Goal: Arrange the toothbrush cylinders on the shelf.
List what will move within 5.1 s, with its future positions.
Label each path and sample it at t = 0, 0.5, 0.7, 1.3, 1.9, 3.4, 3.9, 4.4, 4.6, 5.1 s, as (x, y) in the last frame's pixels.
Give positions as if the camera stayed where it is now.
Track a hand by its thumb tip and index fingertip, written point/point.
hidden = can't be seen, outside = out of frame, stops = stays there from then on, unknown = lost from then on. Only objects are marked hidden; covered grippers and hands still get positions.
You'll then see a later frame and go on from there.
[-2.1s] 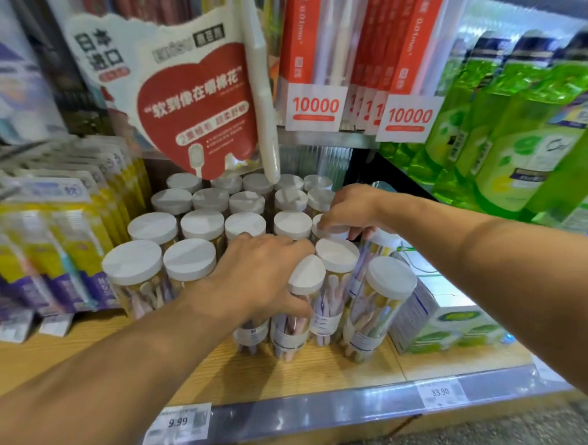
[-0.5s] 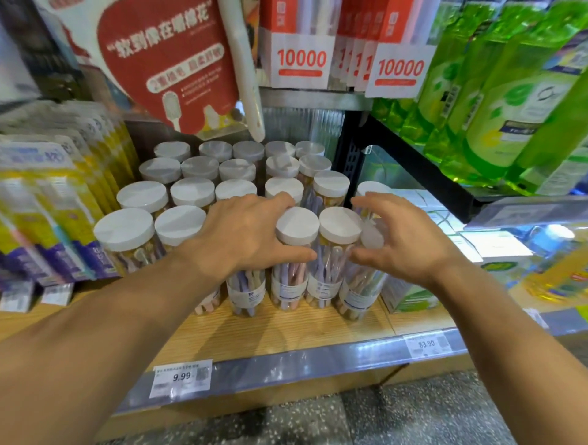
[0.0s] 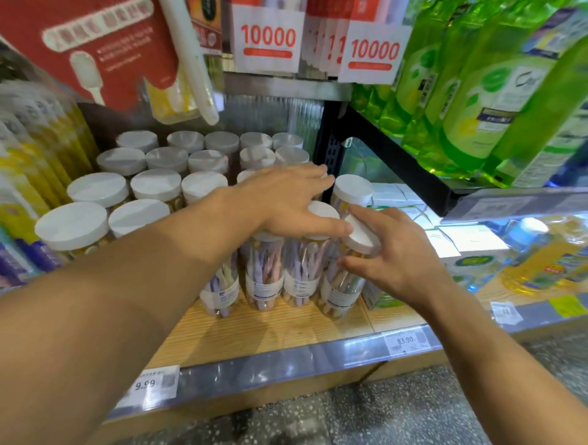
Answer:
clear toothbrush cylinder with white lid: (349, 268) (353, 267) (353, 268) (354, 268) (355, 271) hidden hidden (215, 312) (169, 294) (130, 305)
clear toothbrush cylinder with white lid: (347, 206) (347, 206) (347, 206) (347, 206) (356, 206) hidden hidden (13, 322) (32, 322) (42, 316)
clear toothbrush cylinder with white lid: (311, 189) (319, 190) (316, 189) (308, 191) hidden (295, 189) stops
left hand: (350, 226)/(333, 174) (312, 183)/(324, 185) (312, 190)/(328, 175) (307, 199)/(317, 177) (364, 212)/(355, 177) unknown
right hand: (340, 261)/(345, 209) (348, 266)/(360, 213) (347, 264)/(361, 211) (345, 263)/(360, 211) (349, 270)/(358, 214) unknown

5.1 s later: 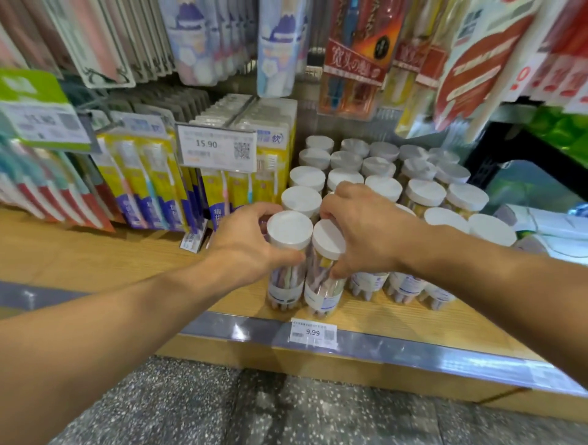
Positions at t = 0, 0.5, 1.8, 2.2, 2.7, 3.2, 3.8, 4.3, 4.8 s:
clear toothbrush cylinder with white lid: (288, 260) (294, 263) (300, 274) stops
clear toothbrush cylinder with white lid: (369, 277) (369, 277) (383, 251) stops
left hand: (306, 254)/(285, 210) (315, 264)/(291, 197) (398, 241)/(409, 198) (426, 229)/(405, 200) (391, 206)/(377, 180) (384, 200)/(377, 180) (390, 189)/(376, 186) (390, 189)/(376, 184) (388, 191)/(374, 180)
right hand: (326, 277)/(319, 218) (336, 277)/(337, 227) (445, 255)/(443, 218) (445, 236)/(444, 213) (469, 167)/(469, 176) (447, 177)/(455, 185) (443, 178)/(457, 182) (437, 185)/(456, 193) (454, 192)/(467, 201)

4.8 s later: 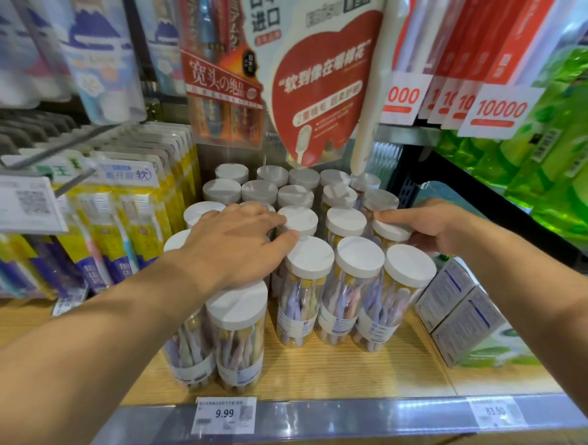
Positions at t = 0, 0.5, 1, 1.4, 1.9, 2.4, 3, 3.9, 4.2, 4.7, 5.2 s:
clear toothbrush cylinder with white lid: (392, 296) (392, 296) (392, 299) (402, 294) stops
clear toothbrush cylinder with white lid: (348, 289) (348, 289) (348, 289) (348, 289) (348, 289) (346, 290) (359, 296) stops
clear toothbrush cylinder with white lid: (389, 236) (395, 232) (403, 230) stops
clear toothbrush cylinder with white lid: (344, 229) (344, 229) (344, 229) (344, 229) (344, 229) (344, 229) (344, 229) (342, 229) (350, 233) (357, 235) (357, 235)
clear toothbrush cylinder with white lid: (297, 226) (297, 226) (297, 226) (297, 226) (297, 226) (297, 226) (297, 226) (297, 226) (300, 233) (303, 239) (303, 238)
left hand: (295, 227)/(286, 213) (298, 227)/(287, 215) (298, 228)/(289, 215) (311, 235)/(298, 215) (330, 286)/(306, 245) (331, 287)/(307, 236) (337, 296)/(301, 245) (364, 270)/(321, 228) (312, 218)/(306, 206) (308, 246)/(312, 213) (314, 250)/(309, 215)
right hand: (375, 219)/(389, 226) (395, 219)/(404, 239) (406, 261)/(395, 267) (415, 259)/(410, 270) (410, 230)/(423, 228) (337, 287)/(370, 253) (351, 296)/(389, 264) (327, 238)/(353, 217) (338, 242)/(360, 224) (334, 197)/(352, 188) (319, 211)/(346, 202)

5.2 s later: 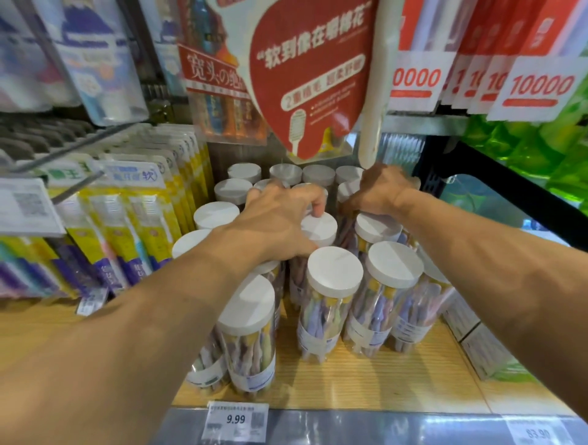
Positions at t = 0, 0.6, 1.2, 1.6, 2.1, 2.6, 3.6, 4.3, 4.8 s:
clear toothbrush cylinder with white lid: (326, 305) (326, 305) (326, 305) (326, 305) (326, 305) (326, 305) (326, 305) (324, 302) (308, 303)
clear toothbrush cylinder with white lid: (314, 239) (331, 234) (331, 233) (331, 233) (331, 233) (331, 233) (331, 233) (332, 228) (326, 232)
clear toothbrush cylinder with white lid: (385, 179) (385, 179) (385, 179) (385, 179) (384, 178) (384, 180) (396, 179) stops
left hand: (326, 250)/(321, 213) (325, 249)/(330, 212) (296, 218)/(318, 215) (288, 222)/(301, 219) (287, 215)/(292, 205) (289, 208)/(293, 212) (288, 214)/(293, 213) (355, 315)/(324, 259) (328, 294)/(307, 252)
right hand: (334, 209)/(363, 200) (390, 165)/(402, 180) (389, 203)/(407, 195) (384, 200)/(401, 193) (390, 174)/(393, 186) (388, 177)/(393, 190) (400, 173)/(394, 189) (333, 238)/(332, 215) (323, 248)/(330, 216)

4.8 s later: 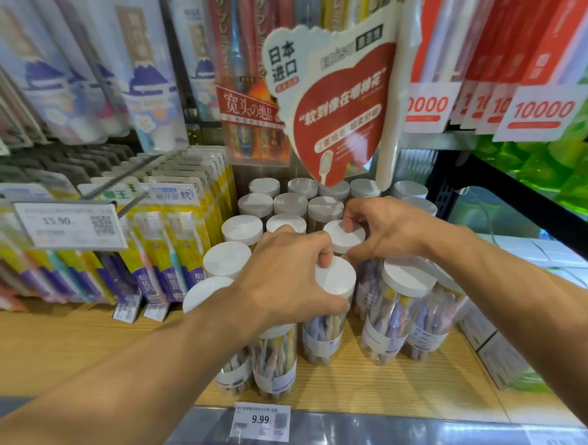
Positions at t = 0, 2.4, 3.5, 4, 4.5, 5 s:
clear toothbrush cylinder with white lid: (327, 310) (324, 295) (324, 295) (324, 295) (324, 295) (319, 314)
clear toothbrush cylinder with white lid: (369, 275) (369, 275) (369, 275) (369, 275) (369, 275) (364, 261)
clear toothbrush cylinder with white lid: (343, 243) (329, 240) stops
clear toothbrush cylinder with white lid: (334, 190) hidden hidden (316, 188) (323, 189) (323, 189)
left hand: (347, 302)/(327, 263) (320, 226)/(306, 216) (318, 229)/(306, 206) (316, 229)/(307, 207) (321, 250)/(327, 218) (327, 301)/(342, 259)
right hand: (340, 258)/(346, 228) (292, 189)/(292, 179) unknown

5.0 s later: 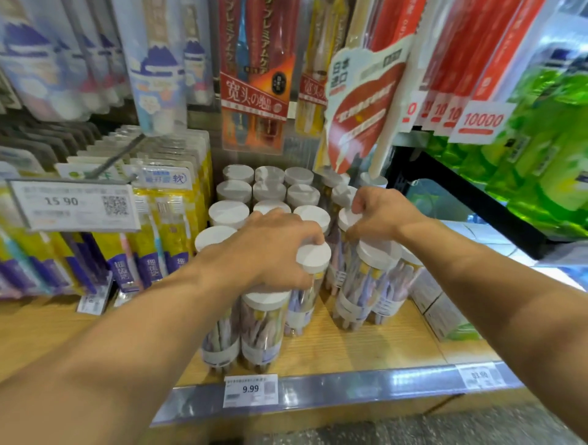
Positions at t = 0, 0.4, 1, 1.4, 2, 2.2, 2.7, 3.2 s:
clear toothbrush cylinder with white lid: (397, 284) (397, 284) (397, 284) (397, 284) (394, 280) (391, 282) stops
clear toothbrush cylinder with white lid: (364, 283) (364, 283) (362, 283) (349, 282) (343, 286) (343, 287) (342, 307) (342, 307)
clear toothbrush cylinder with white lid: (306, 289) (310, 290) (313, 283) (310, 284) (318, 315) stops
clear toothbrush cylinder with white lid: (345, 240) (342, 242) (363, 232) stops
left hand: (315, 276)/(326, 239) (326, 275)/(328, 242) (327, 272)/(322, 234) (317, 272)/(310, 239) (363, 262)/(362, 231) (358, 265)/(360, 239) (377, 282)/(395, 239) (378, 284)/(396, 241)
right hand: (347, 233)/(355, 213) (341, 233)/(348, 218) (372, 281)/(388, 243) (357, 280)/(378, 251) (394, 268)/(418, 244) (396, 271)/(416, 244) (406, 212)/(422, 220) (395, 217)/(392, 225)

